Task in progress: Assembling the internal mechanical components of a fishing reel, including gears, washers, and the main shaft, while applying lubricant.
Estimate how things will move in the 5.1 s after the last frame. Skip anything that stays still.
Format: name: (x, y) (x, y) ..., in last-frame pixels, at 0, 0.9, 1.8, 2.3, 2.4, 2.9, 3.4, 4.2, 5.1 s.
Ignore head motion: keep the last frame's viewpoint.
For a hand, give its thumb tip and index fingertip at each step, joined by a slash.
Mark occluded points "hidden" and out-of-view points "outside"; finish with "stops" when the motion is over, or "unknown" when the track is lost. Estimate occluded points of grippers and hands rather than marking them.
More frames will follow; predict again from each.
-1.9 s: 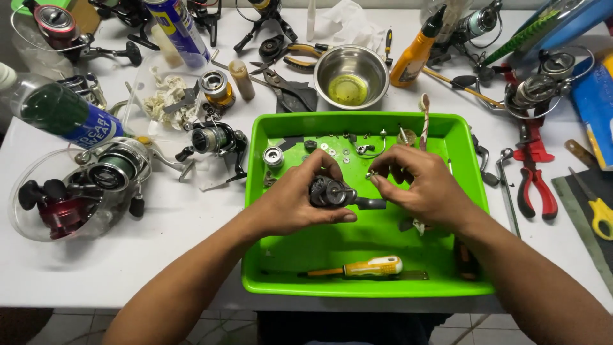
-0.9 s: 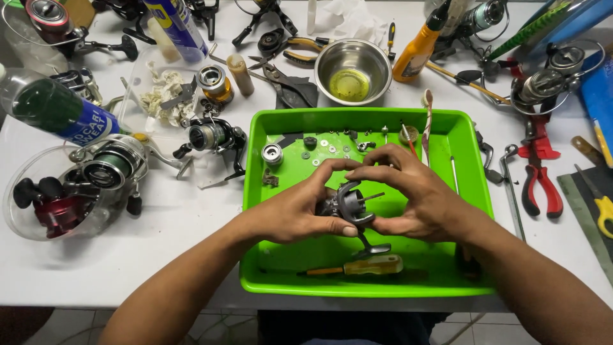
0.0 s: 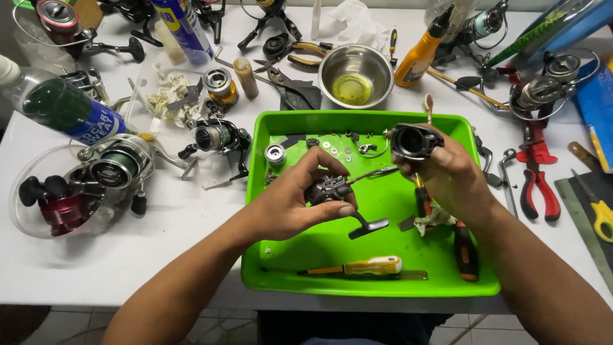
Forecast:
grey fishing reel body with main shaft: (330, 192) (337, 225) (334, 212) (330, 212) (329, 208) (315, 182) (320, 186) (320, 187) (322, 191)
black reel rotor: (414, 142) (400, 182) (375, 165) hidden hidden hidden hidden hidden hidden
left hand: (350, 212)/(346, 175) (364, 228)/(358, 206) (359, 215)/(352, 193) (353, 211)/(350, 190) (352, 205)/(349, 185) (334, 187)/(328, 161) (340, 193)/(334, 166) (340, 188)/(333, 165) (344, 197)/(334, 172)
right hand: (440, 152)/(403, 133) (436, 176)/(379, 188) (378, 186)/(368, 148) (322, 236)/(337, 211) (322, 221)/(332, 208) (346, 198)/(348, 177) (352, 196)/(357, 188) (379, 165)/(369, 162) (376, 179)/(369, 170)

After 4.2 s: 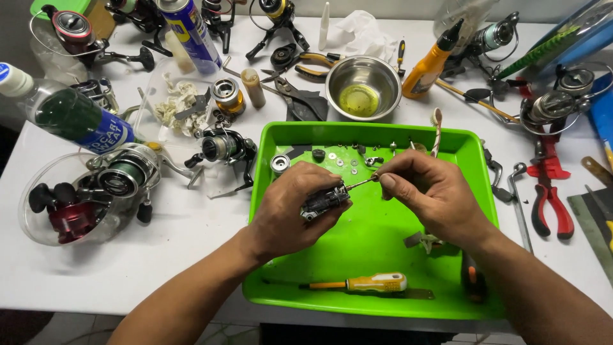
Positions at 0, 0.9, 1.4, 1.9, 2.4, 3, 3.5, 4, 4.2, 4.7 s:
grey fishing reel body with main shaft: (325, 201) (327, 206) (325, 205) (333, 212) (343, 223) stops
small brass nut: (374, 177) (380, 192) (375, 191) (374, 201) (366, 216) (367, 221) stops
left hand: (345, 203)/(339, 180) (349, 212)/(339, 188) (349, 209)/(338, 184) (353, 217)/(346, 195) (357, 225)/(361, 209) (350, 225)/(362, 223) (350, 226)/(363, 226) (350, 224)/(362, 222) stops
right hand: (385, 179)/(375, 176) (382, 194)/(375, 185) (383, 190)/(377, 183) (378, 209)/(373, 196) (366, 222)/(365, 210) (368, 225)/(366, 216) (366, 227)/(364, 217) (365, 226)/(363, 217) (366, 226)/(363, 216) (366, 236)/(363, 215)

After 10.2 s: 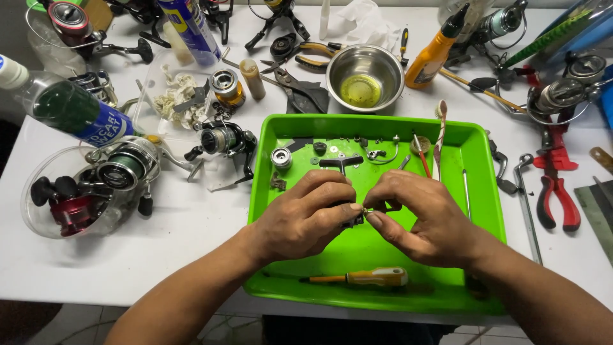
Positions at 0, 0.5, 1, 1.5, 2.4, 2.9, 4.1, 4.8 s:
right hand: (369, 213)/(361, 205) (367, 215)/(360, 207) (366, 218)/(362, 209) (367, 225)/(366, 215) (367, 219)/(362, 213) (365, 218)/(356, 211) (365, 217)/(358, 212) (368, 229)/(364, 215)

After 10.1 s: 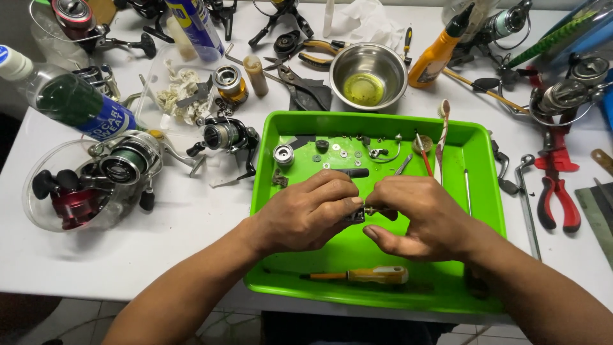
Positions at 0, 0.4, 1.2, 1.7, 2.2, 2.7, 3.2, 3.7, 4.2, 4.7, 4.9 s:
grey fishing reel body with main shaft: (351, 216) (351, 213) (323, 186) (314, 158) (308, 167) (292, 150) (305, 166) (289, 147) (288, 142) (298, 147) (315, 158)
black reel rotor: hidden hidden (309, 209) (309, 209) (309, 209) (309, 209) (309, 209) (309, 209) (285, 210) hidden hidden
small brass nut: (370, 210) (371, 208) (360, 209) (353, 209) (353, 209) (353, 209) hidden hidden hidden hidden hidden
left hand: (355, 215)/(361, 203) (355, 214)/(361, 202) (347, 199)/(337, 169) (328, 172)/(312, 144) (326, 174)/(305, 159) (311, 157)/(291, 140) (328, 176)/(329, 149) (289, 143)/(306, 126) (271, 136)/(302, 114) (280, 133)/(317, 120) (300, 144)/(341, 141)
right hand: (365, 228)/(362, 210) (370, 217)/(360, 202) (373, 186)/(378, 183) (372, 185)/(378, 178) (446, 240)/(462, 225) (453, 245)/(464, 222) (364, 210)/(356, 198) (340, 199)/(346, 185) (301, 219)/(308, 199) (357, 180)/(361, 171) (378, 169)/(396, 128)

